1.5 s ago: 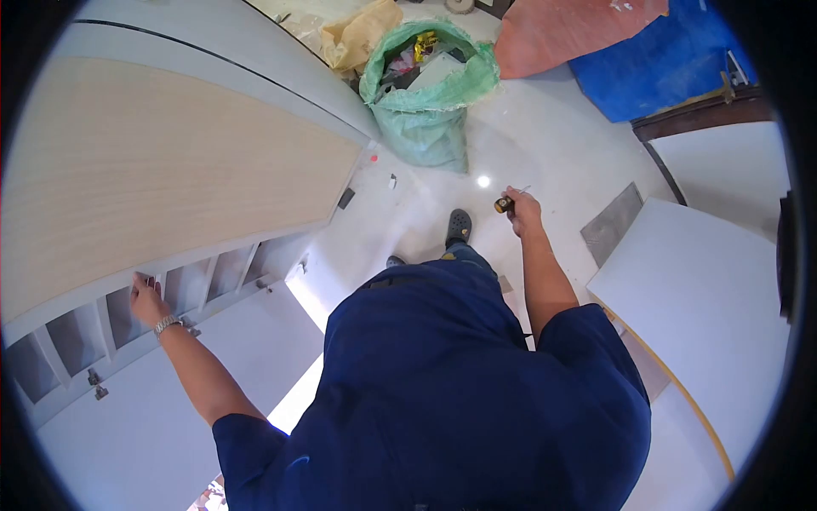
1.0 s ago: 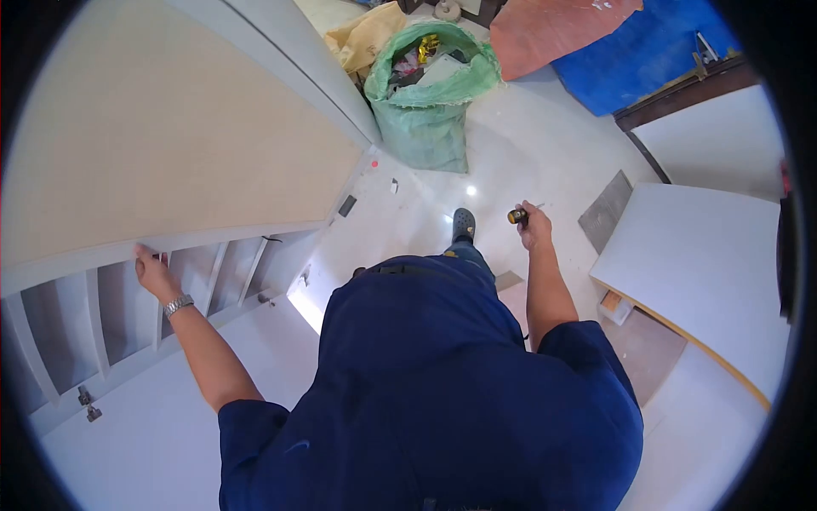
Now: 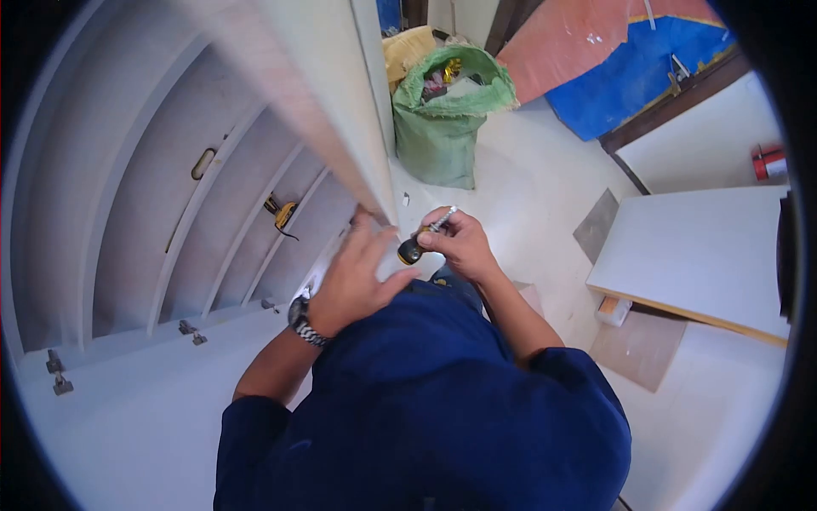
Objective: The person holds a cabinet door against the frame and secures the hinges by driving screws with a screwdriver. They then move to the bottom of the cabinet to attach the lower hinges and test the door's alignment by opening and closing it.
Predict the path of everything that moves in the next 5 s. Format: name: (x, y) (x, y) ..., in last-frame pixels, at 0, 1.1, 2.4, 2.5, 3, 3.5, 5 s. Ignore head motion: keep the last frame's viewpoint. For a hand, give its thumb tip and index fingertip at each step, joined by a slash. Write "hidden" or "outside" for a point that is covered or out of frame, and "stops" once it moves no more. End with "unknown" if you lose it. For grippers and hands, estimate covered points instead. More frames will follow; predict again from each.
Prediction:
black and yellow screwdriver: (423, 238) (362, 224) (298, 151) (309, 136) (333, 78) stops
tall cabinet door with light wood front and white back: (325, 109) (462, 40) (464, 18) (468, 13) stops
left hand: (405, 267)/(394, 228) (365, 234)/(367, 228) (302, 154)/(301, 151) (312, 135)/(308, 131) (334, 81)/(330, 81) (336, 81)/(333, 81) (329, 77)/(335, 83)
right hand: (423, 236)/(427, 224) (540, 82)/(552, 77) (545, 62)/(562, 61) (546, 63)/(563, 62) (547, 65)/(564, 66) (555, 71)/(570, 71) (549, 64)/(562, 63)

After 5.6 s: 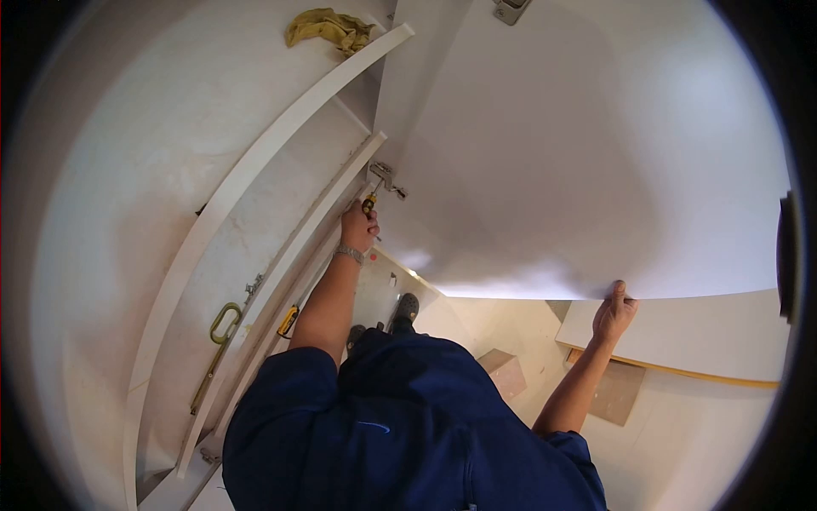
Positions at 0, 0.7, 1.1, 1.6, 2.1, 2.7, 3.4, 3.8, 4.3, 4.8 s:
black and yellow screwdriver: (370, 199) (368, 197) (368, 201) (403, 125) outside outside outside outside outside outside
tall cabinet door with light wood front and white back: (562, 172) (562, 171) (560, 169) (593, 138) (607, 131) (609, 131) (608, 133) (614, 133) (615, 133) (615, 144)
left hand: (361, 199)/(369, 208) (365, 196)/(368, 203) (362, 200)/(367, 208) (399, 149)/(393, 113) outside outside outside outside outside outside/(420, 18)
right hand: (622, 282)/(628, 273) (622, 282)/(628, 273) (620, 284)/(627, 273) (624, 285)/(634, 271) (626, 289)/(637, 276) (626, 291)/(637, 277) (626, 295)/(638, 282) (628, 299)/(637, 282) (627, 301)/(637, 284) (622, 303)/(635, 288)

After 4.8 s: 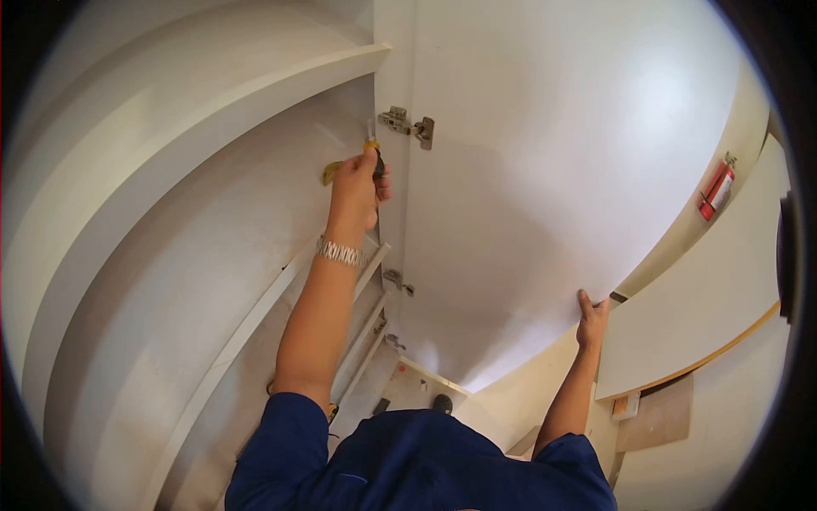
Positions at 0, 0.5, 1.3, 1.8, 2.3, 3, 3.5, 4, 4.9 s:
black and yellow screwdriver: (373, 152) (385, 412) (504, 416) (438, 474) (345, 473) (288, 449) (279, 459) (419, 456) (458, 472)
tall cabinet door with light wood front and white back: (543, 192) (535, 193) (385, 223) (315, 248) (265, 274) (334, 317) (332, 336) stops
left hand: (373, 154)/(382, 162) (399, 404)/(393, 415) (520, 407)/(519, 397) (454, 443)/(424, 436) (353, 444)/(336, 442) (291, 424)/(278, 420) (281, 430)/(276, 429) (426, 448)/(425, 457) (461, 463)/(461, 473)
right hand: (583, 291)/(594, 279) (582, 305)/(593, 291) (563, 386)/(568, 363) (488, 460)/(466, 441) (435, 447)/(414, 431) (533, 422)/(534, 417) (509, 409)/(510, 402) (504, 341)/(504, 336) (423, 224)/(433, 188)

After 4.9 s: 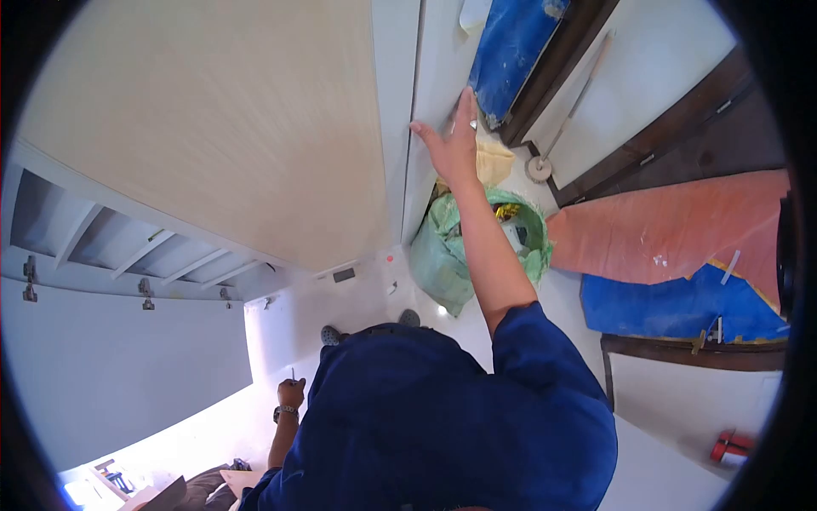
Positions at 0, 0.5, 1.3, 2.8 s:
black and yellow screwdriver: (294, 382) (289, 345) (251, 303) (249, 306)
left hand: (303, 378)/(297, 385) (297, 348)/(290, 351) (259, 303)/(255, 306) (253, 310)/(250, 311)
right hand: (417, 125)/(472, 93) (425, 104)/(473, 81) (346, 137)/(389, 128) (363, 315)/(380, 316)

